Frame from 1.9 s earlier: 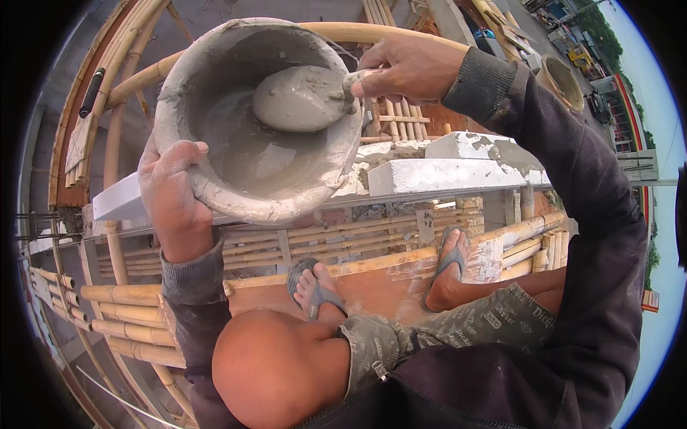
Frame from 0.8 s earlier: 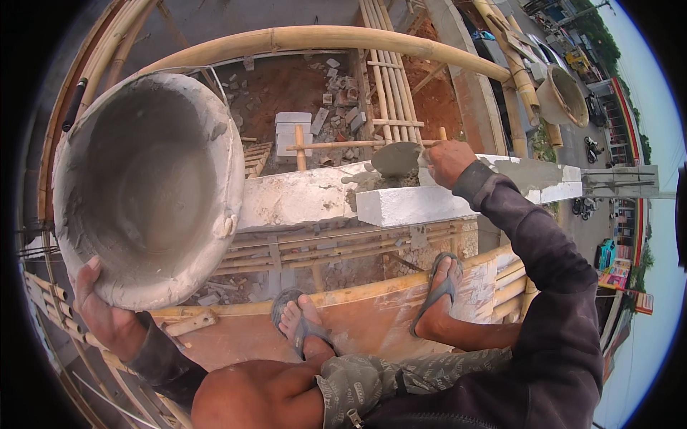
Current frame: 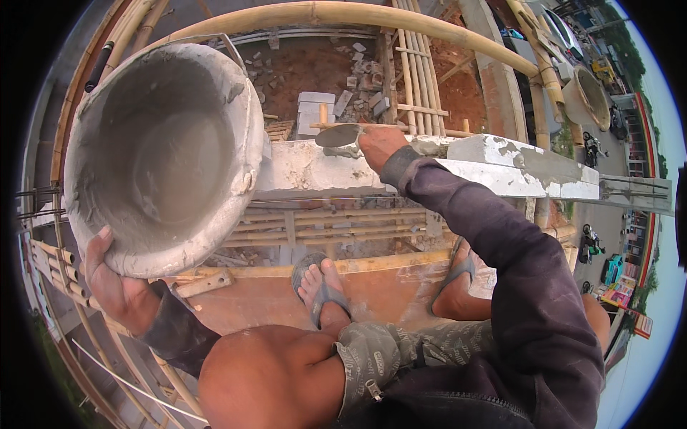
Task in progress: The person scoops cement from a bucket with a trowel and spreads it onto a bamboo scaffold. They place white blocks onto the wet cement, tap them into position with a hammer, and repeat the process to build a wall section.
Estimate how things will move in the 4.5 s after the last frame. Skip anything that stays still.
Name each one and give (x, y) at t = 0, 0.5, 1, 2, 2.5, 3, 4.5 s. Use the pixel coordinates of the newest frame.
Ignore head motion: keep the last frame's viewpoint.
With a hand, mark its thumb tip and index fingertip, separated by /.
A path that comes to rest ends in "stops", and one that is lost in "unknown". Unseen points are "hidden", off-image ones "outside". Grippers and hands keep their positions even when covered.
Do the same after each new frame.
cement bucket with wire handle: (164, 160) (178, 155) (307, 129) (320, 126) (384, 120) (481, 78) (581, 242)
oval trowel with wooden handle: (343, 135) (302, 53) (346, 125) (527, 166) (541, 172) (549, 162) (581, 270)
left hand: (103, 231)/(104, 214) (116, 217)/(109, 197) (207, 147)/(207, 112) (204, 143)/(204, 100) (266, 100)/(283, 50) outside (571, 185)/(574, 171)
right hand: (369, 148)/(370, 147) (367, 107)/(368, 101) (400, 137)/(401, 130) (534, 199)/(539, 192) (540, 198)/(543, 201) (544, 198)/(552, 191) (562, 287)/(552, 286)

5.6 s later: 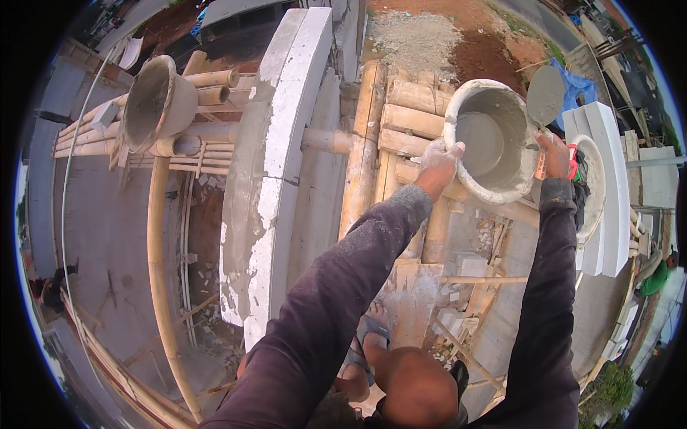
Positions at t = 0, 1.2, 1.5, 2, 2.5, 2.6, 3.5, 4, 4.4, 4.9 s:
cement bucket with wire handle: (492, 142) (492, 133) (492, 133) (492, 133) (490, 138) (489, 139) (469, 146) (460, 146) (410, 117) (355, 123)
oval trowel with wooden handle: (545, 105) (321, 35) (287, 139) (354, 109) (505, 139) (492, 143) (471, 132) (477, 156) (426, 122) (378, 138)
left hand: (460, 144)/(461, 147) (211, 257)/(205, 253) (197, 237)/(194, 234) (241, 180)/(238, 185) (465, 151)/(455, 153) (461, 153)/(457, 148) (426, 173)/(422, 156) (425, 178)/(409, 129) (382, 160)/(365, 132) (343, 165)/(336, 158)
right hand: (539, 134)/(538, 130) (334, 35)/(339, 34) (317, 140)/(322, 139) (377, 151)/(390, 143) (513, 156)/(518, 157) (501, 162)/(504, 161) (476, 163)/(478, 160) (487, 175)/(490, 176) (453, 162)/(465, 162) (415, 152)/(431, 166)

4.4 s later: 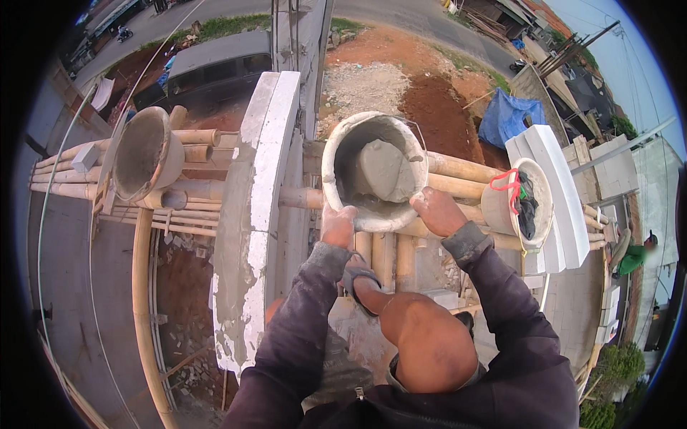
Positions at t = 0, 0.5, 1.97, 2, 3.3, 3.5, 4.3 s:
cement bucket with wire handle: (375, 172) (331, 181) (198, 226) (199, 228) (177, 287) (176, 288) (221, 228)
oval trowel with wooden handle: (388, 174) (350, 192) (256, 130) (246, 135) (282, 155) (277, 180) (247, 205)
left hand: (353, 210)/(336, 188) (321, 217)/(314, 211) (203, 288)/(187, 268) (205, 288)/(189, 269) (198, 344)/(177, 328) (196, 347)/(178, 331) (248, 279)/(206, 262)
right hand: (413, 204)/(422, 202) (381, 199)/(395, 210) (278, 147)/(282, 157) (278, 152)/(285, 161) (279, 165)/(279, 172) (278, 200)/(279, 206) (280, 207)/(281, 200)

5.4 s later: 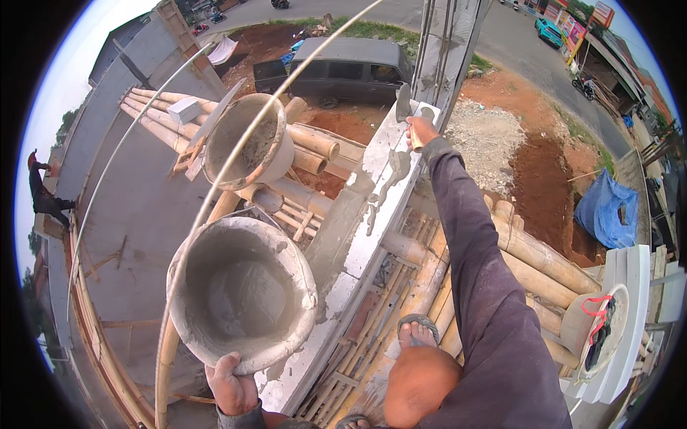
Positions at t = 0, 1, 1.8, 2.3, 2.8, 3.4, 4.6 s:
cement bucket with wire handle: (243, 293) (293, 301) (251, 329) (228, 325) (264, 313) (241, 308) (271, 310)
oval trowel with wooden handle: (405, 109) (331, 246) (365, 176) (366, 203) (302, 268) (328, 212) (313, 278)
left hand: (235, 362)/(216, 331) (290, 346)/(269, 314) (255, 366)/(237, 339) (232, 366)/(215, 342) (264, 355)/(242, 323) (244, 348)/(226, 325) (268, 351)/(249, 322)
right hand: (404, 118)/(405, 128) (370, 272)/(375, 265) (395, 204)/(408, 213) (367, 223)/(365, 233) (339, 294)/(343, 289) (358, 262)/(369, 266) (355, 295)/(371, 292)

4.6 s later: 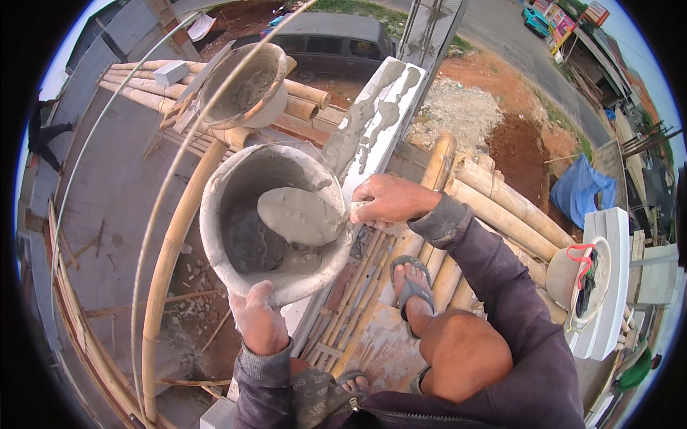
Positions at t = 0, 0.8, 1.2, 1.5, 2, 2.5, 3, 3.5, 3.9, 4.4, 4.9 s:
cement bucket with wire handle: (276, 225) (208, 241) (210, 242) (306, 206) (512, 207) (519, 214) stops
oval trowel with wooden handle: (307, 217) (335, 157) (326, 193) (334, 191) (521, 230) stops
left hand: (266, 287)/(244, 258) (205, 298)/(194, 289) (206, 295)/(199, 285) (269, 261)/(261, 237) (473, 216)/(473, 211) (477, 226)/(467, 223) (345, 293)/(340, 290) (375, 279)/(375, 276) (355, 262)/(349, 259) (444, 163)/(441, 161) (519, 195)/(520, 193)
right hand: (356, 220)/(370, 220) (369, 166)/(369, 156) (359, 209)/(361, 197) (392, 222)/(395, 209) (546, 257)/(545, 255) (497, 314)/(496, 315) (493, 355)/(495, 361) (465, 413)/(459, 417) (463, 421)/(456, 426) outside (247, 413)/(238, 409)

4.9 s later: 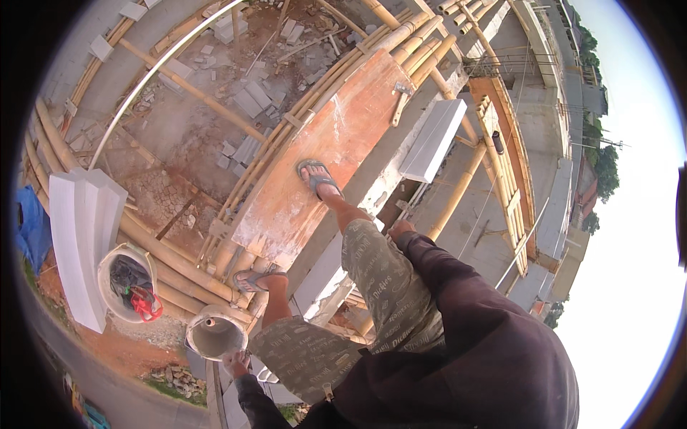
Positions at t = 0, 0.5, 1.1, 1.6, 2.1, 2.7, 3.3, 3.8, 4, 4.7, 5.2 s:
hammer with wooden handle: (400, 103) (400, 102) (383, 120) (255, 200) (135, 281) (74, 258) (41, 252) (64, 272) (60, 273) (64, 277) hidden
left hand: (235, 352)/(233, 352) (228, 308)/(225, 309) (249, 325)/(244, 325) (285, 373)/(284, 372) (270, 375)/(270, 375) (193, 348)/(195, 347) (101, 308)/(105, 303) stops
right hand: (388, 239)/(393, 235) (397, 128)/(404, 132) (391, 131)/(393, 132) (295, 196)/(296, 195) (167, 275)/(167, 267) (94, 264)/(95, 253) (64, 276)/(62, 266) (86, 277)/(84, 266) (83, 277)/(80, 267) (91, 290)/(92, 279) (54, 292)/(52, 278)

